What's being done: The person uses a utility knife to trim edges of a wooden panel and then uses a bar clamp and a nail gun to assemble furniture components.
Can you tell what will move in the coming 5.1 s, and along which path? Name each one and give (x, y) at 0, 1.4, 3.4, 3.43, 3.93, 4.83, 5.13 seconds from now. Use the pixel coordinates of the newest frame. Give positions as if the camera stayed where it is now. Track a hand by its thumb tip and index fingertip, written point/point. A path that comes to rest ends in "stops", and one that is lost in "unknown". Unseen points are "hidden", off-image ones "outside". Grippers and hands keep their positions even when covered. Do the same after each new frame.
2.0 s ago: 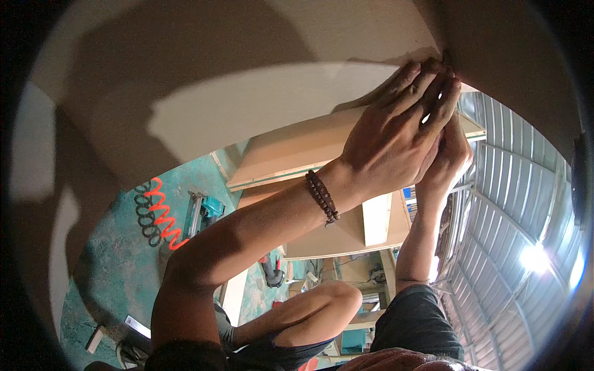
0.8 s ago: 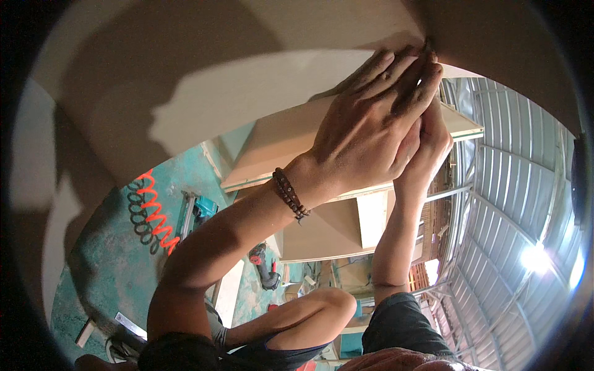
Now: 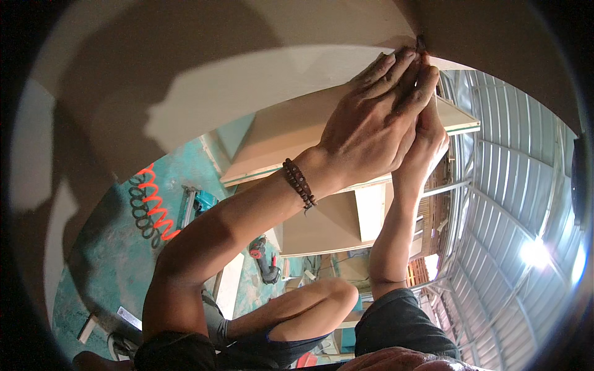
left hand: (412, 118)/(435, 70) (429, 130)/(434, 74) (411, 101)/(402, 67) (409, 101)/(402, 66) (426, 105)/(422, 49) (441, 114)/(431, 56) (442, 137)/(436, 71)
right hand: (406, 100)/(414, 85) (418, 106)/(429, 81) (389, 170)/(415, 159) (391, 163)/(418, 150) (412, 86)/(430, 56) (404, 94)/(409, 94) (413, 107)/(420, 86)

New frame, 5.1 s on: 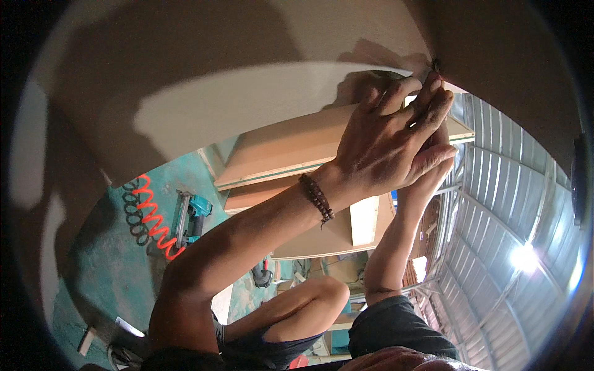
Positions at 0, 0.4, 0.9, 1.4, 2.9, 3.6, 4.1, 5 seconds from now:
orange carpenter's pencil: (436, 70) hidden hidden hidden hidden (379, 180) (399, 212) (347, 193)
left hand: (447, 160)/(449, 96) (454, 131)/(442, 59) (447, 153)/(444, 81) (451, 122)/(440, 54) (444, 133)/(438, 73) (314, 253)/(318, 226) (286, 241)/(290, 224) (435, 68)/(450, 63)
right hand: (421, 129)/(428, 106) (422, 103)/(418, 96) (426, 127)/(428, 106) (426, 104)/(423, 103) (428, 116)/(428, 89) (370, 194)/(367, 181) (398, 225)/(384, 213) (351, 208)/(338, 201)

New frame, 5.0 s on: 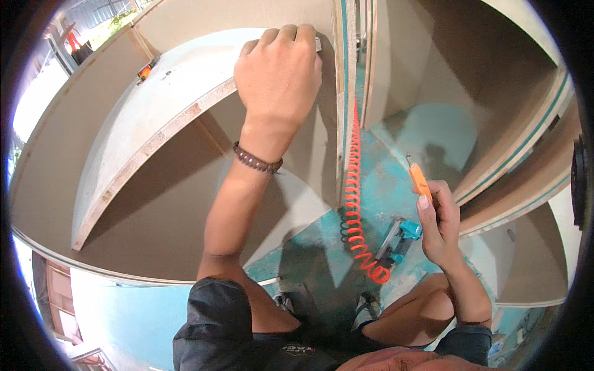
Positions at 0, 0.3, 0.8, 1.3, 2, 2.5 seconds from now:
orange carpenter's pencil: (420, 182) (406, 179) (399, 179) (391, 180) (383, 183) (385, 184)
right hand: (422, 198)/(418, 192) (410, 190)/(408, 187) (403, 186)/(399, 182) (396, 186)/(392, 181) (387, 189)/(384, 184) (387, 191)/(385, 184)

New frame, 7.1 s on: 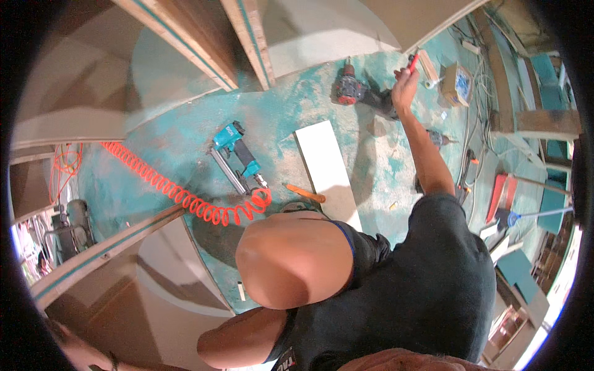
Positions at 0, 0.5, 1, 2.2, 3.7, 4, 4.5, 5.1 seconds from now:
red utility knife: (412, 64) (279, 115) (209, 153) hidden (52, 305) (51, 307) (58, 305) (85, 304)
right hand: (404, 68)/(407, 63) (282, 116)/(283, 130) (205, 161)/(214, 166) (51, 304)/(46, 288) (63, 307)/(62, 297) (65, 306)/(61, 299) (72, 304)/(68, 297) (98, 299)/(99, 294)

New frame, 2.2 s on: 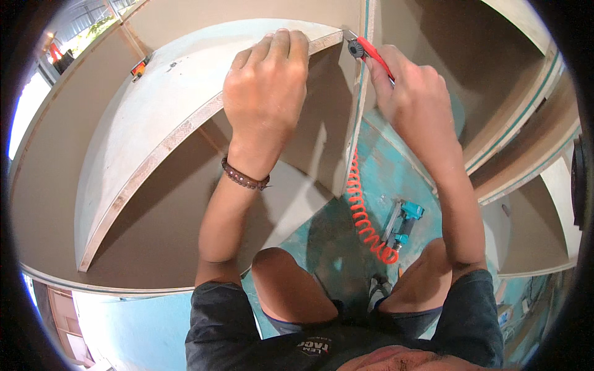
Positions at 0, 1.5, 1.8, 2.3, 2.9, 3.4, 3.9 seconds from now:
red utility knife: (369, 53) (355, 69) (340, 60) (340, 75) (325, 118) hidden hidden
left hand: (298, 56)/(296, 35) (280, 61)/(282, 37) (281, 59)/(281, 37) (280, 60)/(279, 37) (280, 59)/(278, 38) (292, 52)/(276, 32) (301, 68)/(296, 40)
right hand: (374, 75)/(385, 78) (360, 93)/(367, 95) (346, 90)/(353, 87) (349, 104)/(355, 100) (342, 142)/(342, 143) (329, 285)/(332, 280) (333, 282)/(334, 278)

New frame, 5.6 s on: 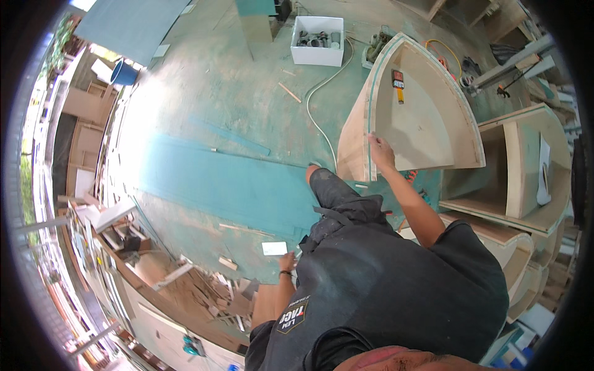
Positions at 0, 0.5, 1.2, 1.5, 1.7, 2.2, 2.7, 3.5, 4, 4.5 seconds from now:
black and orange bar clamp: (520, 76) (520, 76) (520, 76) (520, 76) (520, 76) (520, 76) (520, 76) (522, 77) (522, 76) (532, 85)
left hand: (297, 254)/(292, 252) (260, 180)/(259, 183) (282, 61)/(280, 63) (313, 21)/(310, 24) (332, 17)/(331, 18) (427, 29)/(425, 31) (522, 64)/(522, 65) (531, 75)/(530, 75) (530, 72)/(529, 73) (540, 81)/(541, 82)
right hand: (370, 137)/(376, 141) (381, 71)/(384, 83) (402, 53)/(396, 70) (401, 57)/(395, 75) (410, 63)/(399, 74) (422, 73)/(411, 84) (428, 71)/(414, 75) (426, 64)/(413, 64) (430, 69)/(418, 71) (422, 68)/(422, 74)

